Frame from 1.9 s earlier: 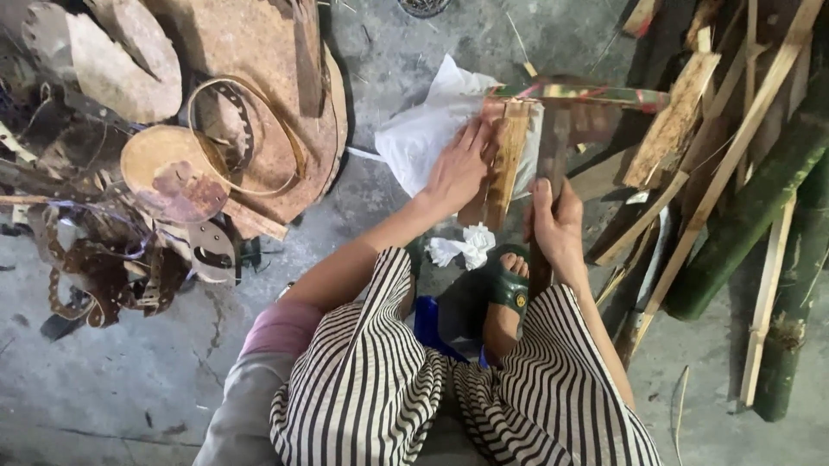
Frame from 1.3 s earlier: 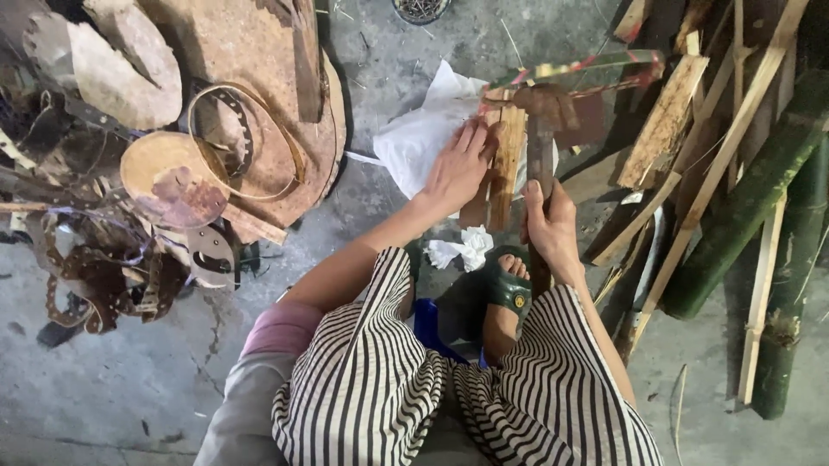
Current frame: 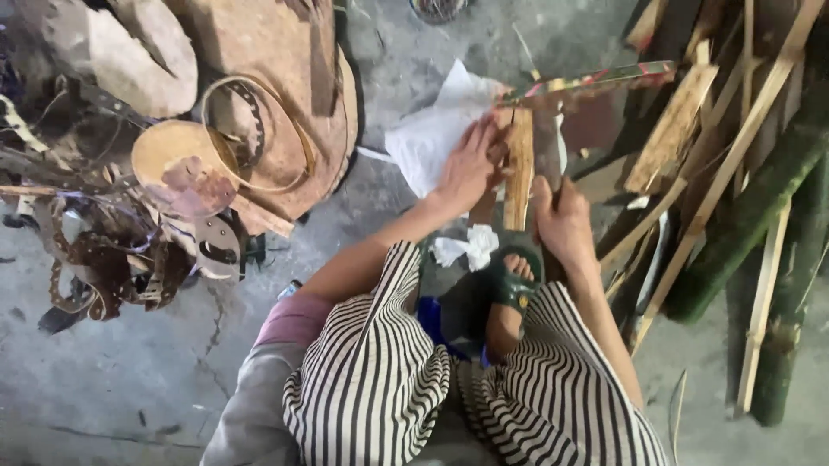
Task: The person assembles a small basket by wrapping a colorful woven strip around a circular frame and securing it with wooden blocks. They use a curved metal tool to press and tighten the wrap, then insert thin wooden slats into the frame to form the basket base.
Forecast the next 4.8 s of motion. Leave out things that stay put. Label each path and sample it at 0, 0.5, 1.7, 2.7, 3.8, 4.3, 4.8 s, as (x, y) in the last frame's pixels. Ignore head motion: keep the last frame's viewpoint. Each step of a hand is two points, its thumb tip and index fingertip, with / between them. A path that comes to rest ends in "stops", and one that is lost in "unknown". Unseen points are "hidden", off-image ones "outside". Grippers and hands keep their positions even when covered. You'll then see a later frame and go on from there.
bamboo hoop with red binding: (586, 83) (581, 77) (566, 90) (570, 104) (571, 115) (568, 119) (553, 114)
hammer with wooden handle: (549, 162) (560, 169) hidden (598, 229) stops
left hand: (513, 167)/(513, 128) (509, 172)/(512, 129) (506, 169)/(510, 130) (502, 174)/(507, 136) (469, 178)/(496, 137) (468, 180)/(496, 143) (479, 176)/(493, 147)
right hand: (540, 178)/(540, 200) (548, 189)/(544, 216) (550, 106)/(559, 107) (548, 121)/(555, 115) (517, 163)/(531, 122) (513, 161)/(520, 125) (508, 169)/(514, 118)

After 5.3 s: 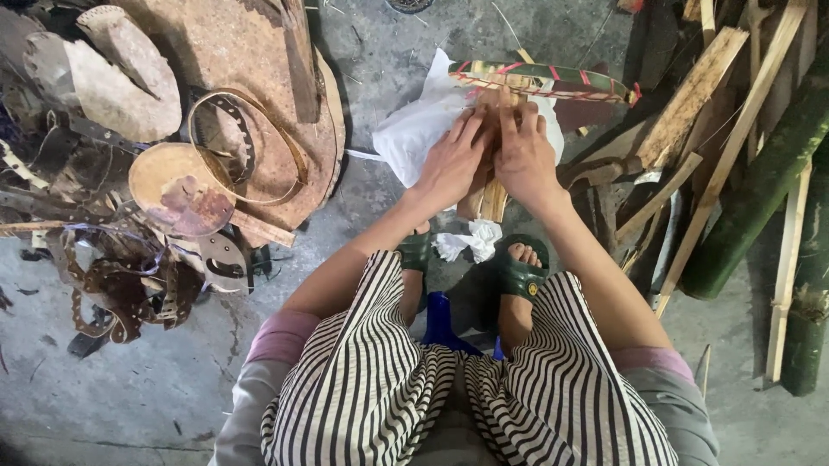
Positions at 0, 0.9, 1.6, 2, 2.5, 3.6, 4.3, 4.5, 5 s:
small metal nail: hidden hidden hidden hidden hidden hidden outside outside (458, 144)
left hand: (466, 162)/(488, 133) (463, 161)/(484, 135) (383, 53)/(393, 42) outside outside outside outside outside (455, 149)/(470, 137)
right hand: (504, 154)/(504, 92) (497, 146)/(500, 107) (496, 145)/(504, 118) (504, 153)/(502, 100) (502, 145)/(501, 111) (502, 153)/(502, 103) (502, 147)/(503, 95) (503, 151)/(501, 105) (494, 150)/(500, 112)

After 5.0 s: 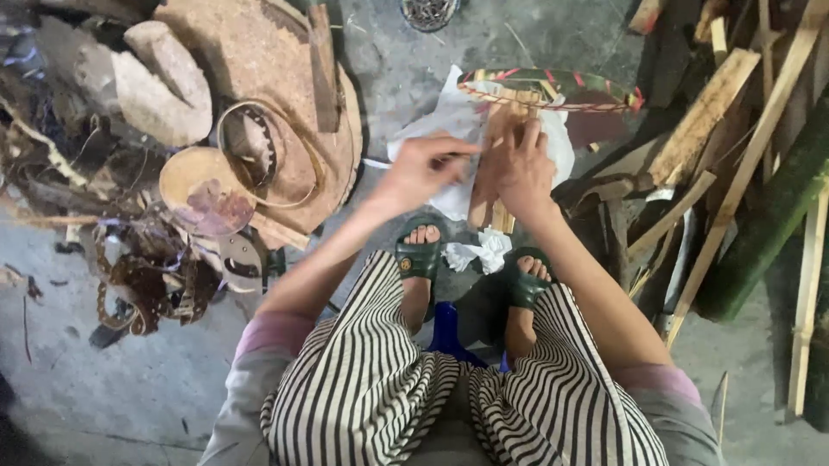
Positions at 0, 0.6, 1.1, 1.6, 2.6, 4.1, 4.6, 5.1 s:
bamboo hoop with red binding: (549, 91) (542, 94) (535, 91) (535, 91) (536, 93) (531, 85) (531, 86) (533, 121)
left hand: (463, 158)/(478, 147) (498, 104)/(504, 92) (489, 99)/(516, 84) (496, 99)/(520, 87) (496, 99)/(502, 101) (505, 100)/(505, 95) (501, 102)/(506, 95) (488, 151)/(491, 146)

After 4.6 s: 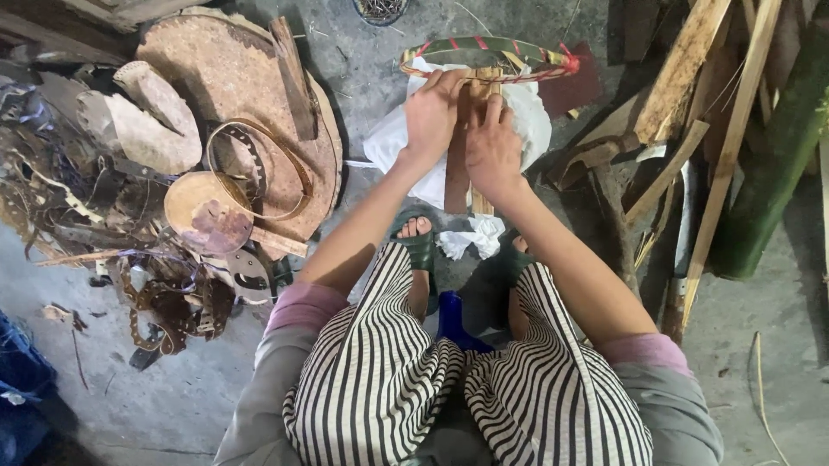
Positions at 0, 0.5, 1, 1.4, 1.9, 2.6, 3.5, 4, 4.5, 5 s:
bamboo hoop with red binding: (490, 60) (497, 95) (506, 102) (506, 112) (504, 103) (501, 101) (496, 92) stops
short wooden slats: (468, 150) (467, 152) (467, 157) (468, 164) stops
left hand: (461, 80)/(466, 73) (455, 133)/(458, 127) (464, 145)/(464, 140) (464, 160)/(462, 155) (460, 145)/(461, 138) (431, 110)/(436, 109) (435, 110)/(440, 106) (440, 118)/(444, 107) (452, 96)/(450, 120) (464, 97)/(478, 85)
right hand: (480, 137)/(474, 97) (483, 147)/(478, 112) (468, 147)/(475, 123) (475, 157)/(479, 130) (476, 155)/(479, 127) (483, 156)/(479, 116) (489, 158)/(475, 106) (485, 155)/(476, 104) (488, 157)/(475, 107) (476, 151)/(472, 110)

